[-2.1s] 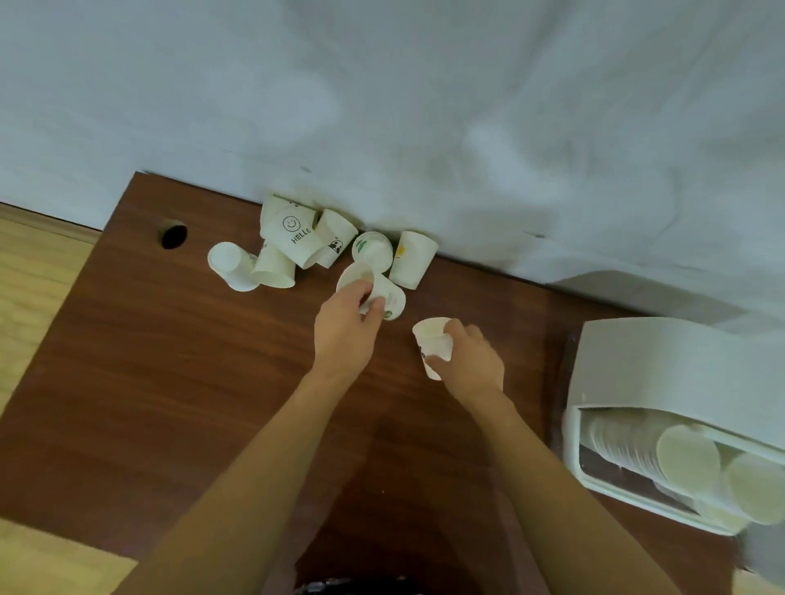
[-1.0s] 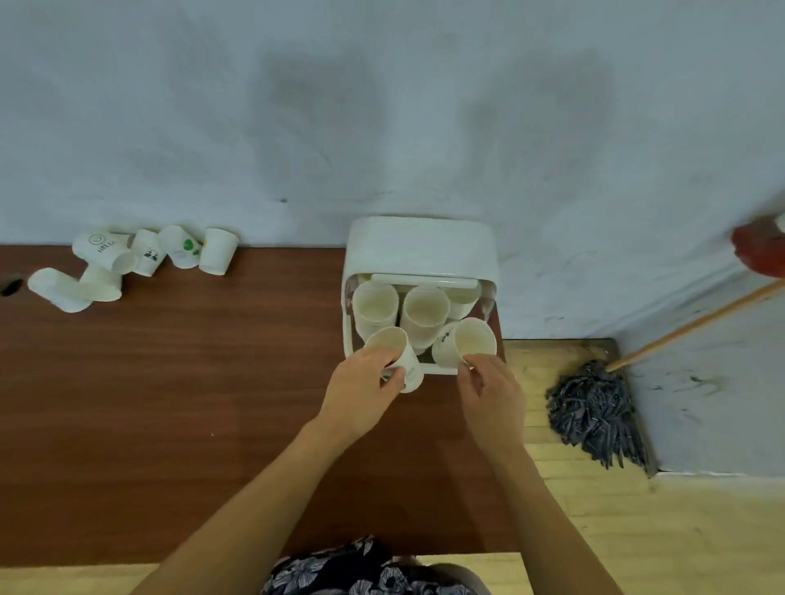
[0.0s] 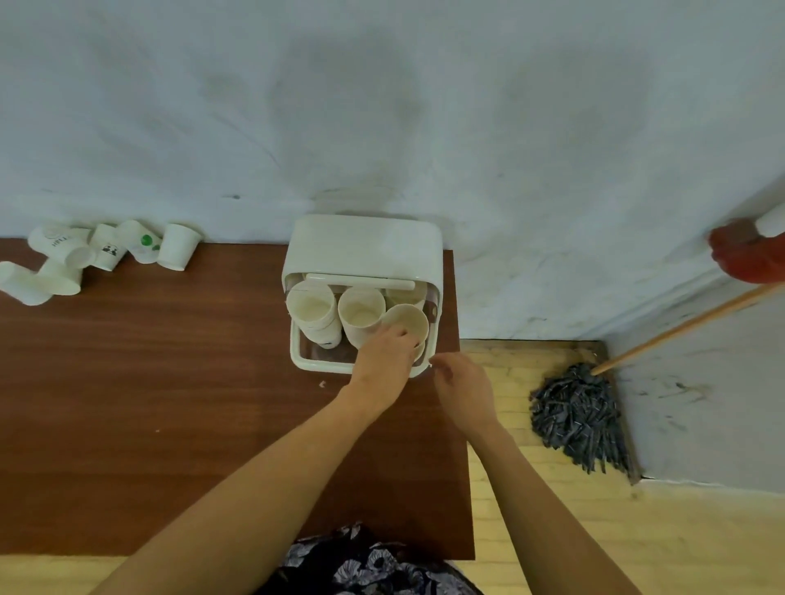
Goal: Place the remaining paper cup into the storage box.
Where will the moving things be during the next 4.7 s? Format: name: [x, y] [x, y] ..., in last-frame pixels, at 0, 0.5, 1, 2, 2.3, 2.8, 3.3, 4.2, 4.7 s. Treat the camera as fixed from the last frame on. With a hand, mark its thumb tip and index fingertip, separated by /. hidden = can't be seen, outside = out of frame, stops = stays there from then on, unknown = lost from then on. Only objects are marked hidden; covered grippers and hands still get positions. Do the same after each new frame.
paper cup with green print: [406, 329] [406, 343] [402, 348] stops
white paper cup: [22, 283] [22, 283] [22, 283] [22, 283] [31, 274] [48, 302] [86, 320] [111, 330] [196, 355]
paper cup with yellow flower: [179, 247] [179, 247] [179, 247] [179, 247] [176, 246] [177, 253] [164, 269] [191, 292] [283, 346]
left hand: [410, 349]/[416, 339] [393, 354]/[396, 343] [201, 342]/[205, 336] [24, 280]/[3, 257] [17, 270]/outside [39, 292]/[19, 285] [59, 303]/[68, 297] [108, 330]/[116, 305] [203, 346]/[204, 342]
right hand: [440, 367]/[430, 358] [418, 361]/[410, 351] [257, 353]/[258, 346] [117, 275]/[126, 263] [144, 253]/[158, 225] [149, 267]/[168, 238] [153, 265]/[162, 258] [158, 307]/[163, 294] [269, 359]/[269, 357]

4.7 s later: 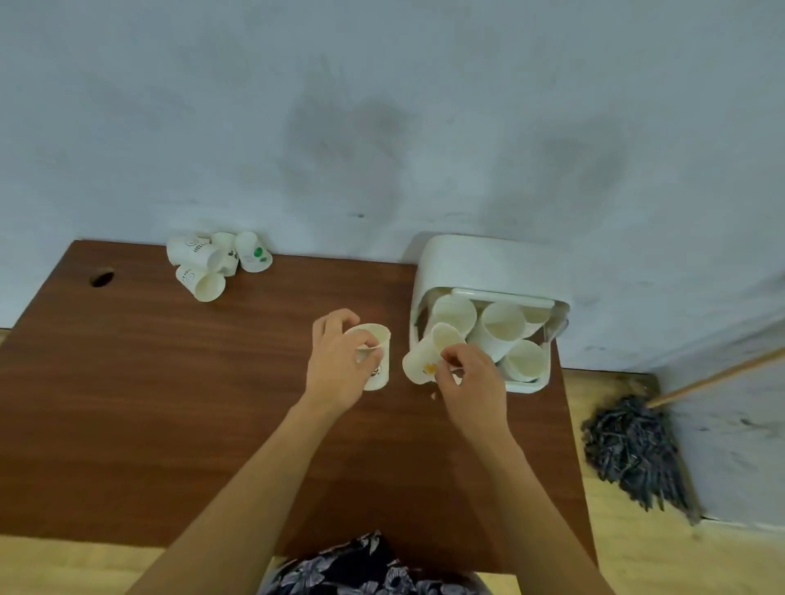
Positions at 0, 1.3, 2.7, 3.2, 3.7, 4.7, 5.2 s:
white paper cup: [372, 356] [539, 339] [523, 363] stops
HELLO smiley paper cup: [201, 282] [201, 282] [201, 282] [201, 276] [225, 301] [229, 319] [290, 320]
HELLO smiley paper cup: [200, 254] [200, 254] [200, 254] [200, 254] [225, 273] [275, 316] [340, 335]
left hand: [378, 347]/[374, 344] [557, 352]/[553, 349] [225, 298]/[223, 295] [202, 276]/[176, 250] [215, 302]/[213, 277] [229, 323]/[233, 320] [291, 325]/[294, 324]
right hand: [439, 363]/[440, 361] [579, 376]/[566, 365] [293, 310]/[296, 308] [228, 262]/[230, 248] [217, 276]/[218, 252] [278, 327]/[278, 326] [341, 350]/[347, 343]

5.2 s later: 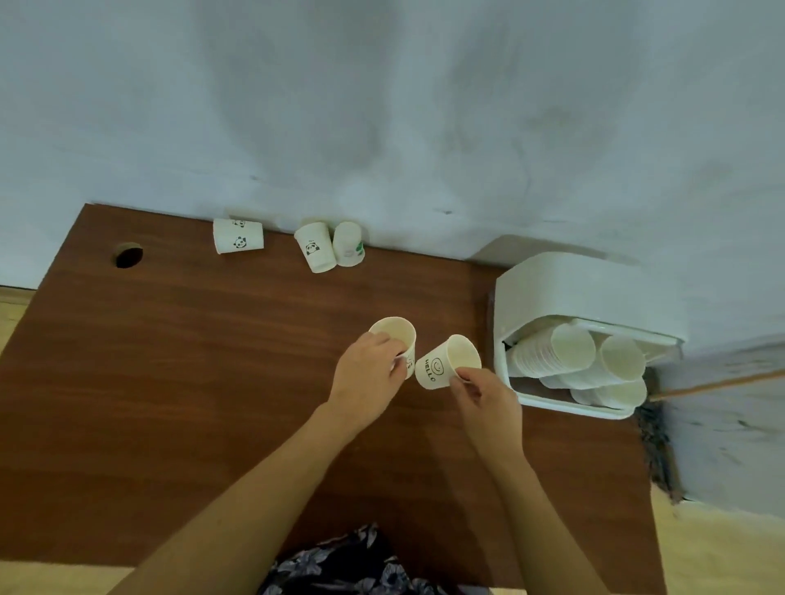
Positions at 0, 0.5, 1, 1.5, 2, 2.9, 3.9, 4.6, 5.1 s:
HELLO smiley paper cup: [394, 343] [564, 408] [656, 410] [683, 386] [651, 384] [642, 393] stops
HELLO smiley paper cup: [446, 362] [609, 426] [668, 393] hidden hidden hidden hidden hidden hidden
panda paper cup: [238, 236] [238, 236] [238, 236] [238, 236] [238, 236] [238, 236] [277, 247] [263, 257] [257, 257]
panda paper cup: [315, 247] [315, 247] [315, 247] [315, 247] [315, 247] [315, 247] [315, 247] [315, 247] [289, 237]
paper cup with green leaves: [348, 243] [348, 243] [348, 243] [348, 243] [348, 243] [348, 243] [329, 255] [332, 254] [322, 249]
left hand: [402, 353]/[402, 349] [586, 423]/[580, 414] [678, 432]/[671, 414] [701, 407]/[694, 396] [665, 407]/[658, 390] [371, 335]/[367, 329] [257, 239]/[263, 231] [279, 264]/[278, 233] [261, 269]/[263, 260]
right hand: [453, 382]/[455, 372] [624, 446]/[618, 439] [695, 413]/[679, 401] [687, 418]/[673, 402] [694, 415]/[676, 404] [443, 343]/[439, 334] [328, 262]/[330, 241] [335, 278]/[344, 265] [294, 234]/[297, 217]

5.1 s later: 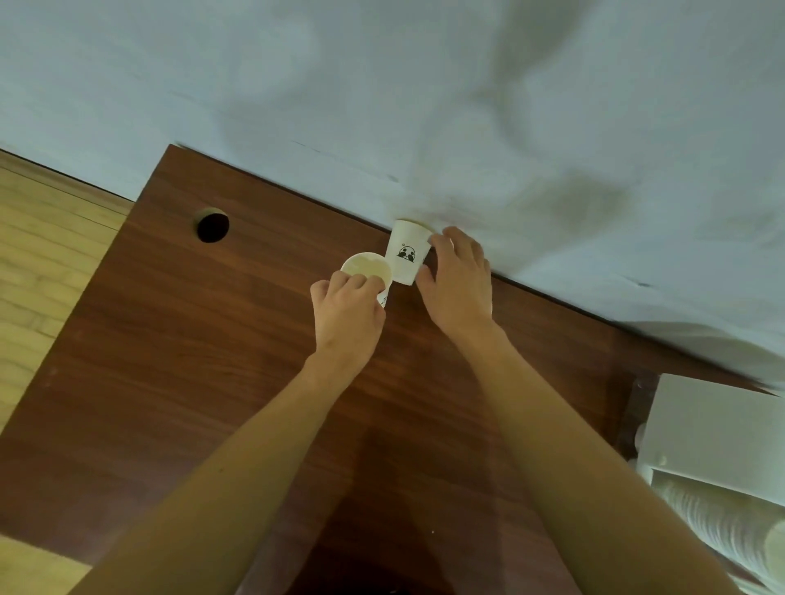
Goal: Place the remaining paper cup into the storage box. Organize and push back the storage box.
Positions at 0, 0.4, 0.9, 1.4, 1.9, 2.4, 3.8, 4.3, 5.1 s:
panda paper cup: [368, 276] [351, 278] [393, 301] [407, 313] [468, 388] outside outside outside outside
panda paper cup: [408, 250] [381, 250] [471, 267] [462, 302] [514, 357] [674, 516] hidden hidden hidden
paper cup with green leaves: [466, 306] [463, 309] [463, 309] [458, 315] [508, 389] outside hidden hidden hidden
left hand: [375, 302]/[378, 289] [359, 305]/[362, 297] [393, 319]/[394, 306] [403, 329]/[405, 319] [460, 388]/[461, 374] [652, 583]/[650, 562] outside outside outside
right hand: [426, 266]/[433, 239] [402, 264]/[407, 256] [489, 302]/[490, 283] [462, 336]/[457, 326] [528, 389]/[520, 384] outside/[711, 591] outside outside outside

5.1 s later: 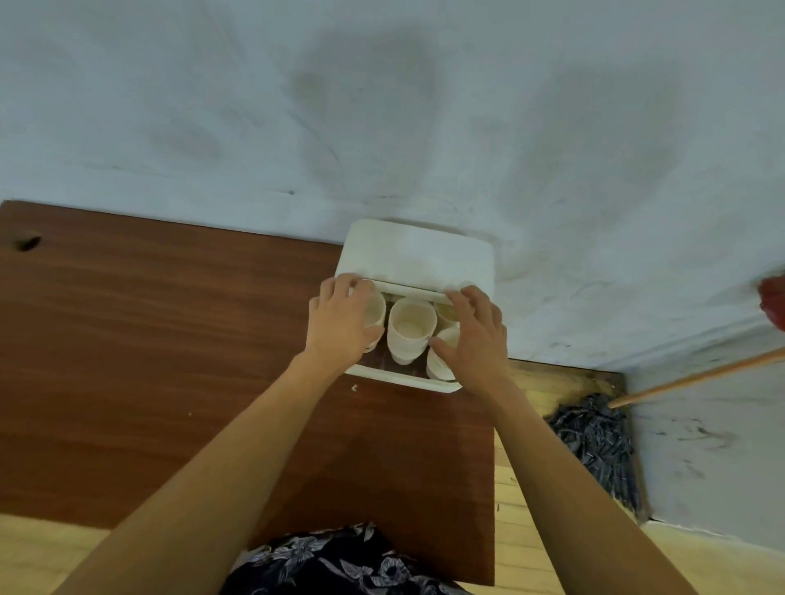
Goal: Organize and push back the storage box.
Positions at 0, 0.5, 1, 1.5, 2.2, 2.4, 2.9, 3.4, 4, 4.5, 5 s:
clear box lid with white handle: [411, 292] [405, 298] [405, 312] [404, 310] [406, 312] [410, 321] [411, 320] [412, 324] [409, 321] [409, 326] [411, 327]
left hand: [376, 326]/[369, 287] [360, 333]/[355, 289] [373, 328]/[363, 297] [369, 324]/[365, 298] [368, 322]/[359, 302] [359, 326]/[355, 315] [378, 335]/[362, 314] [394, 338]/[386, 321] [359, 334]/[360, 307] [373, 343]/[362, 326] [381, 327]/[339, 295]
right hand: [433, 339]/[448, 293] [425, 343]/[445, 300] [411, 344]/[443, 317] [408, 333]/[440, 313] [443, 371]/[451, 317] [457, 350]/[467, 324] [449, 361]/[459, 362] [397, 364]/[398, 340] [460, 346]/[482, 333] [439, 351]/[481, 338] [458, 347]/[477, 345]

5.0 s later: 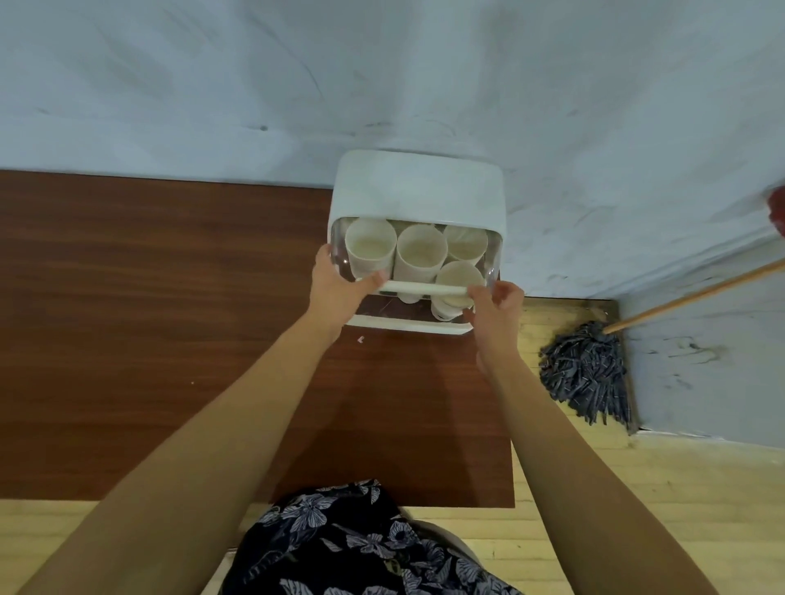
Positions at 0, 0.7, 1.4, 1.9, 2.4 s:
panda paper cup: [459, 285] [459, 285] [456, 282] [450, 260] [453, 262]
white storage box: [417, 238] [415, 237] [415, 237] [408, 213] [411, 220]
clear box lid with white handle: [417, 271] [413, 272] [413, 275] [406, 251] [407, 253]
left hand: [387, 273]/[335, 243] [383, 309]/[330, 263] [385, 313]/[336, 266] [373, 291]/[328, 245] [348, 261]/[331, 246]
right hand: [471, 287]/[490, 283] [454, 316]/[481, 300] [436, 322]/[469, 291] [431, 298]/[465, 270] [471, 270]/[488, 255]

